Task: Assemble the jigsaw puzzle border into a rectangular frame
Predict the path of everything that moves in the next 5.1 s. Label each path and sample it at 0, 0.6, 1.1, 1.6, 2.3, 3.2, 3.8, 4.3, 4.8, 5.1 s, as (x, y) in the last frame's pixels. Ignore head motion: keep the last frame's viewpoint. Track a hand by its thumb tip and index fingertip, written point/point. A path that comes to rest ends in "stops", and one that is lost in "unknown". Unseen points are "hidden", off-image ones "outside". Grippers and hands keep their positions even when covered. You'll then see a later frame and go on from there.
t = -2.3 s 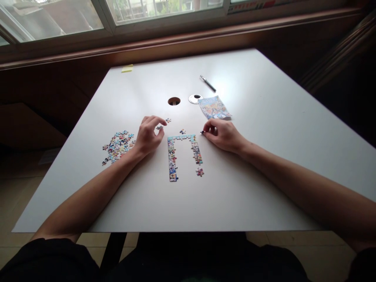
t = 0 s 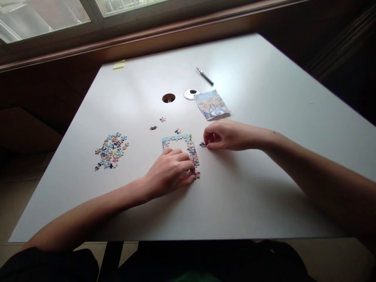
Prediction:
pink multicolored puzzle piece: (197, 175) (200, 187) (205, 198) (203, 195) (202, 189) (200, 184) (200, 184) (199, 171) hidden hidden
left hand: (196, 175)/(192, 174) (199, 188)/(194, 184) (201, 200)/(197, 193) (199, 198)/(196, 191) (198, 191)/(194, 186) (197, 185)/(193, 181) (197, 185)/(194, 181) (193, 178)/(192, 179) (192, 180)/(192, 181) (193, 183)/(191, 188)

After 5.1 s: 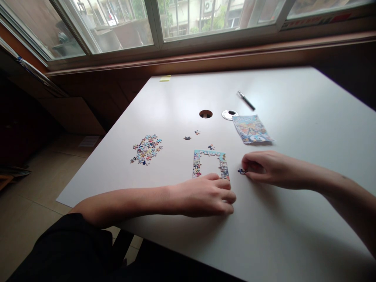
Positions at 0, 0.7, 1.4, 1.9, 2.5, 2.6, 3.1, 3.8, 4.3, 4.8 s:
pink multicolored puzzle piece: hidden hidden hidden hidden hidden hidden hidden (227, 173) (214, 152) (211, 161)
left hand: (225, 205)/(221, 209) (226, 202)/(228, 207) (226, 200)/(226, 206) (223, 198)/(227, 206) (224, 197)/(230, 205) (224, 197)/(228, 205) (224, 195)/(228, 203) (229, 178)/(226, 172) (216, 159)/(209, 149) (214, 164)/(211, 158)

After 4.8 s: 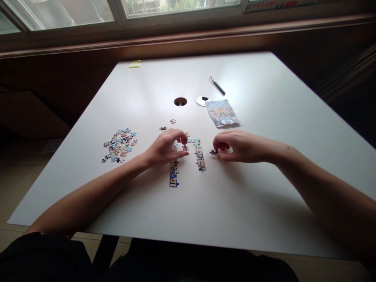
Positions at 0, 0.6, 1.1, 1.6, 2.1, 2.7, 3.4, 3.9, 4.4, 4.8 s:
pink multicolored puzzle piece: (185, 148) (187, 152) (188, 153) (190, 158) (190, 160) (190, 162) (190, 164) (189, 166) stops
dark blue puzzle border piece: (213, 152) (204, 172) (203, 175) (203, 184) (206, 186) (208, 186) (213, 188) stops
left hand: (189, 151)/(185, 145) (188, 156)/(187, 154) (188, 156)/(189, 152) (187, 160)/(192, 155) (186, 159)/(192, 155) (186, 162)/(192, 159) (186, 164)/(187, 162) stops
right hand: (218, 156)/(220, 153) (215, 174)/(216, 175) (213, 177)/(216, 177) (214, 182)/(217, 184) (216, 183)/(220, 186) (218, 184)/(222, 186) (226, 185)/(224, 187) (218, 165)/(222, 167) (216, 159)/(219, 159) (216, 158)/(221, 159)

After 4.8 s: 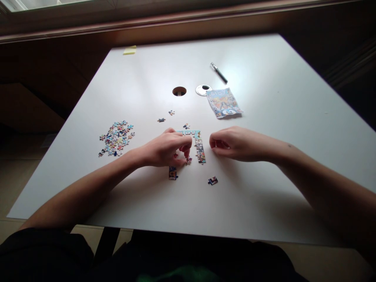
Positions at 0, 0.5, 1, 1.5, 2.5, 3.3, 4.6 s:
pink multicolored puzzle piece: (189, 161) (188, 161) (188, 153) (188, 146) (189, 148) (188, 147) (183, 137)
left hand: (184, 158)/(185, 156) (183, 159)/(185, 157) (183, 151)/(183, 149) (183, 146)/(184, 145) (183, 149)/(185, 146) (183, 146)/(185, 145) (178, 137)/(177, 134)
right hand: (217, 150)/(222, 151) (217, 151)/(221, 152) (212, 140)/(211, 141) (209, 142)/(208, 143) (211, 142)/(214, 144) stops

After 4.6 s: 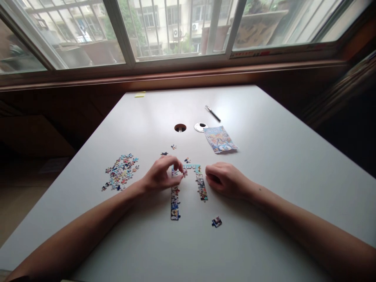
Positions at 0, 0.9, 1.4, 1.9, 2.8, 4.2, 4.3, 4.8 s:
pink multicolored puzzle piece: (184, 173) (174, 158) stops
left hand: (180, 173)/(179, 171) (170, 157)/(171, 158) (174, 159)/(178, 161) (174, 159)/(180, 160) (174, 160)/(179, 161) (174, 160)/(179, 162) (173, 160)/(179, 160) (116, 173)/(120, 171)

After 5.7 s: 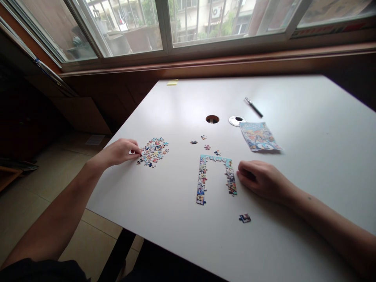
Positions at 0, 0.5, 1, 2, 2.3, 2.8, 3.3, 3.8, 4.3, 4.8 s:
left hand: (142, 155)/(141, 157) (158, 143)/(161, 143) (151, 138)/(153, 138) (152, 141)/(158, 142) (150, 137)/(157, 136) (150, 138)/(156, 138) (149, 142)/(155, 146) (154, 140)/(155, 141) (148, 138)/(149, 139) (153, 151)/(150, 151)

